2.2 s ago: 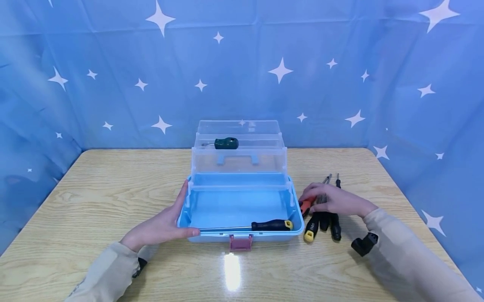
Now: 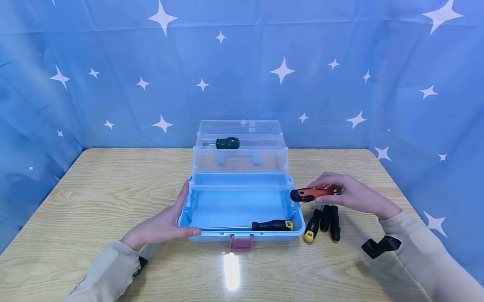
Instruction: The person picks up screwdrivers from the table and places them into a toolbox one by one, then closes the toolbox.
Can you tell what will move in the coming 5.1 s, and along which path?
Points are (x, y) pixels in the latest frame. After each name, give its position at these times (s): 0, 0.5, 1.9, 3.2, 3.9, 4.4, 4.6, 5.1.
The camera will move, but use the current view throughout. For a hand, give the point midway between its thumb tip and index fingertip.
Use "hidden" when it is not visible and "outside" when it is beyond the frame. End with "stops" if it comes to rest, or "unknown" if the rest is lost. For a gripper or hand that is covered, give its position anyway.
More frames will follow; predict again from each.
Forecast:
orange and black screwdriver: (321, 193) (310, 196) (281, 194) (253, 195) (228, 203) (222, 207) (221, 211) (223, 218)
right hand: (319, 195) (307, 197) (279, 198) (252, 199) (230, 207) (224, 212) (225, 216) (228, 222)

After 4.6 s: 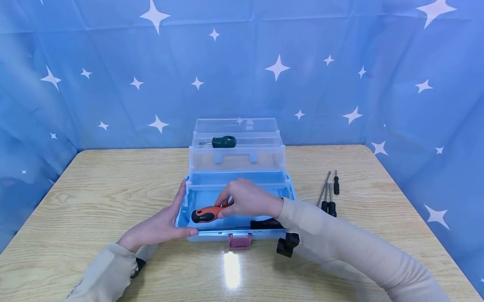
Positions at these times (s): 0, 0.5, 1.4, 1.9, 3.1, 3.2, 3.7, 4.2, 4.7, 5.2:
orange and black screwdriver: (219, 211) (221, 218) (239, 197) stops
long black and yellow screwdriver: (318, 204) (318, 204) (318, 204) (318, 204) (318, 204) (318, 204) (318, 204) (315, 208) (309, 205) (306, 202)
right hand: (222, 215) (225, 221) (250, 212) (277, 204) (312, 211) (313, 213) (322, 217) (319, 219) (316, 217) (312, 216)

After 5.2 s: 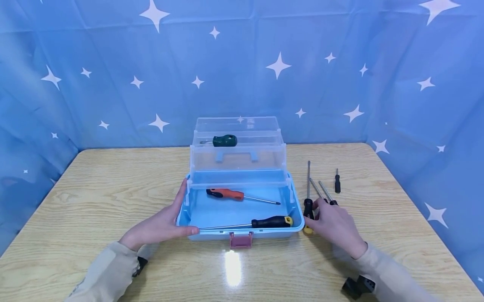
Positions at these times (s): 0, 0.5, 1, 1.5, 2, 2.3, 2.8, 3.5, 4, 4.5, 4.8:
long black and yellow screwdriver: (308, 201) (310, 200) (314, 194) (317, 185) (326, 178) (333, 172) (333, 169) (323, 171) (311, 177) (299, 183) (294, 186)
right hand: (313, 215) (318, 213) (325, 208) (330, 201) (341, 192) (349, 187) (351, 183) (345, 183) (335, 185) (322, 188) (317, 190)

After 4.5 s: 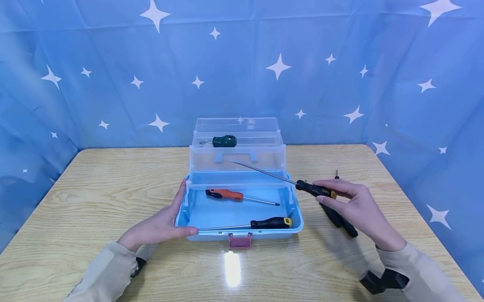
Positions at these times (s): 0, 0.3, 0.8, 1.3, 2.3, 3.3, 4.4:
long black and yellow screwdriver: (298, 185) (293, 187) (283, 191) (272, 194) (259, 202) (249, 205) (249, 205)
right hand: (322, 190) (317, 191) (308, 195) (297, 196) (282, 202) (284, 199) (324, 196)

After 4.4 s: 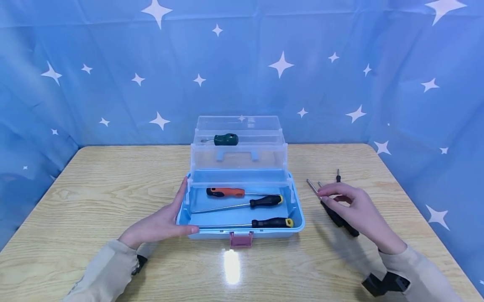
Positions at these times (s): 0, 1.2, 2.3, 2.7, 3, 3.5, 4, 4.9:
black-handled screwdriver: (348, 226) (348, 226) (338, 207) (339, 207) (338, 205) (341, 201) (335, 195) (328, 187)
right hand: (326, 195) (349, 205) (349, 217) (348, 217) (349, 216) (351, 212) (348, 206) (344, 197)

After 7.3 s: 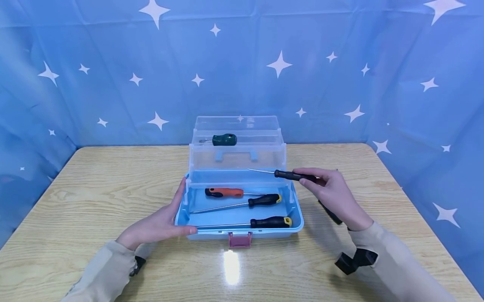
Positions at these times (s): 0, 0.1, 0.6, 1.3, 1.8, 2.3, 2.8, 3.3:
black-handled screwdriver: (281, 174) (278, 173) (263, 169) (244, 179) stops
right hand: (304, 176) (301, 174) (285, 168) (266, 173) (282, 171) (300, 178) (320, 189) (334, 201)

